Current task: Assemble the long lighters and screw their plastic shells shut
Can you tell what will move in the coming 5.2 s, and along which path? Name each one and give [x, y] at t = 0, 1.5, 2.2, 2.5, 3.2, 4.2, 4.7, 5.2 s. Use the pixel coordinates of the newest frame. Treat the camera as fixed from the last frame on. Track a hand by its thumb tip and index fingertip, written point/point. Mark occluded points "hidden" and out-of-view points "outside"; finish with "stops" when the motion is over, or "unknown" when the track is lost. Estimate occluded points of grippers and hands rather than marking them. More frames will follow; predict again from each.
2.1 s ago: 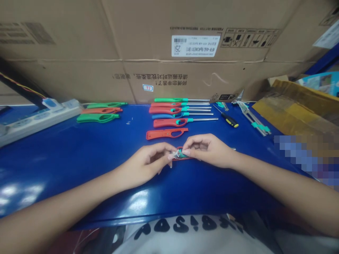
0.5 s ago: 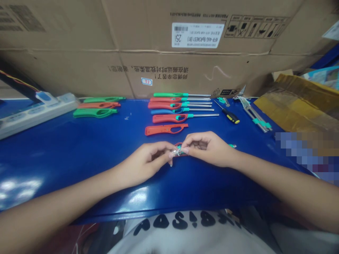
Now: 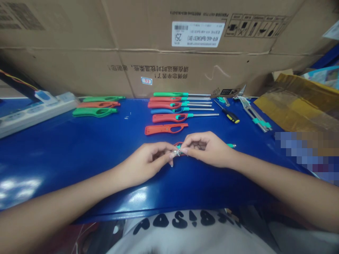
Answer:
left hand: [177, 154]/[180, 155] [180, 152]/[181, 152] [179, 153]/[182, 151] [179, 152]/[182, 152] [179, 152]/[183, 150] [169, 149]/[165, 147] [167, 151]/[165, 154] [163, 157]/[165, 155]
right hand: [181, 151]/[182, 153] [181, 152]/[184, 150] [180, 150]/[184, 150] [180, 147]/[182, 149] [181, 148]/[182, 151] [183, 142]/[179, 142] [184, 143]/[179, 143] [185, 144]/[178, 144]

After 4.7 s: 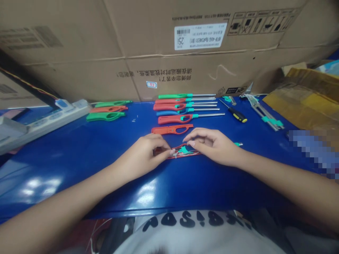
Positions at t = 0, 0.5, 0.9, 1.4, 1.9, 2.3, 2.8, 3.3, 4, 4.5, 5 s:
left hand: [174, 152]/[171, 155] [170, 158]/[171, 156] [170, 157]/[173, 155] [170, 156]/[174, 155] [168, 158]/[171, 156] [169, 157]/[172, 156] [164, 156]/[168, 157] [171, 158]/[173, 158] [175, 159]/[181, 156] [171, 152]/[176, 151] [168, 157]/[171, 155]
right hand: [189, 144]/[185, 143] [191, 145]/[184, 145] [189, 161]/[175, 153] [190, 161]/[175, 153] [190, 162]/[174, 154] [190, 162]/[175, 155] [191, 163]/[175, 155] [187, 159]/[181, 156] [190, 159]/[186, 158] [188, 158]/[180, 146] [189, 157]/[181, 148]

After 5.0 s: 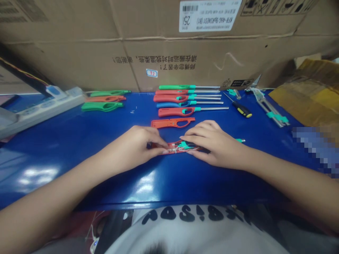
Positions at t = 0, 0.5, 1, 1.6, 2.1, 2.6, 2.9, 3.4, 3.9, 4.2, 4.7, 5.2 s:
red long lighter body with metal nozzle and teal trigger: [180, 147] [179, 147] [176, 148] [173, 151] [176, 150] [181, 147] [181, 147] [182, 147] [182, 145] [186, 143] [189, 141] [189, 137]
red plastic lighter shell cover: [172, 123] [172, 123] [172, 123] [172, 123] [172, 123] [172, 123] [172, 123] [172, 123] [172, 123] [172, 123] [171, 123] [185, 121]
left hand: [168, 150]/[171, 149] [166, 152]/[168, 152] [167, 152]/[168, 155] [167, 152]/[167, 156] [169, 153]/[170, 154] [169, 153]/[172, 152] [172, 152]/[172, 152] [171, 151]/[171, 152] [173, 151]/[174, 144] [178, 162]/[190, 148] [177, 157]/[189, 147] [178, 156]/[188, 141]
right hand: [190, 151]/[182, 141] [190, 151]/[181, 143] [190, 157]/[176, 151] [186, 162]/[174, 155] [190, 152]/[181, 144] [196, 150]/[194, 151] [196, 148]/[193, 150] [194, 150]/[193, 151] [192, 145]/[195, 146] [196, 144]/[194, 146] [203, 130]/[187, 128] [205, 123]/[205, 123]

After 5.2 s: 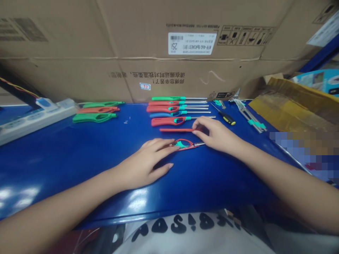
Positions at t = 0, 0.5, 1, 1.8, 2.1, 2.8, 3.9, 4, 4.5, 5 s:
red long lighter body with metal nozzle and teal trigger: [181, 145] [178, 148] [177, 147] [179, 147] [178, 149] [176, 149] [175, 155] stops
red plastic lighter shell cover: [177, 131] [173, 138] [167, 133] [166, 135] [165, 137] stops
left hand: [170, 165]/[180, 149] [164, 146]/[169, 131] [165, 139]/[161, 144] [165, 146]/[160, 138] [164, 148]/[159, 139] [160, 145]/[157, 138] [177, 158]/[179, 155] [176, 157]/[178, 155] [177, 159]/[178, 159] [176, 158]/[178, 159]
right hand: [195, 132]/[195, 132] [189, 135]/[190, 134] [192, 144]/[198, 144] [199, 146]/[199, 146] [198, 152]/[199, 151] [198, 151]/[198, 150] [186, 157]/[182, 155] [185, 157]/[182, 154] [184, 158]/[186, 157] [183, 159]/[184, 157]

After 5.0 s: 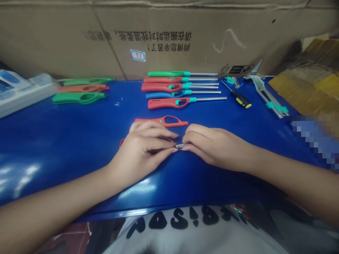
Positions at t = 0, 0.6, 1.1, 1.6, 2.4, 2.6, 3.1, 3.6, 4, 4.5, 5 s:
red long lighter body with metal nozzle and teal trigger: [175, 147] [175, 148] [176, 147] [178, 147] [180, 147] [179, 147] [171, 144] [169, 144] [179, 137] [179, 137] [177, 134]
left hand: [177, 149]/[179, 150] [178, 150]/[177, 152] [177, 152]/[182, 149] [173, 154]/[184, 149] [175, 156]/[182, 149] [173, 158]/[177, 149] [172, 151]/[178, 132] [171, 151]/[180, 132] [163, 139]/[170, 129] [160, 133]/[162, 126] [145, 125]/[151, 118]
right hand: [185, 149]/[186, 147] [184, 149]/[188, 149] [184, 147]/[187, 149] [186, 146]/[192, 147] [190, 151]/[195, 158] [194, 155]/[196, 161] [192, 146]/[194, 146] [189, 140]/[192, 144] [204, 135]/[206, 137] [198, 134]/[206, 137] [198, 113]/[199, 118]

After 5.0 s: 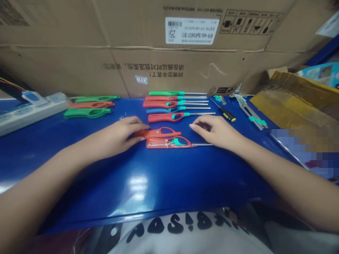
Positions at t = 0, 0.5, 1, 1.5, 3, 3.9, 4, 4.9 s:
red plastic lighter shell cover: [158, 133] [158, 121] [171, 135] [171, 141] [169, 140] [167, 141] [166, 143] [169, 143]
left hand: [146, 136]/[151, 130] [148, 131]/[149, 125] [160, 145]/[163, 132] [160, 149]/[163, 139] [157, 147]/[160, 140] [159, 150]/[166, 134] [161, 153]/[168, 138] [164, 151]/[169, 141]
right hand: [191, 126]/[192, 130] [190, 130]/[187, 113] [184, 141]/[181, 129] [181, 147]/[179, 138] [182, 145]/[183, 140] [185, 139]/[185, 138] [183, 146]/[180, 139] [188, 142]/[185, 141]

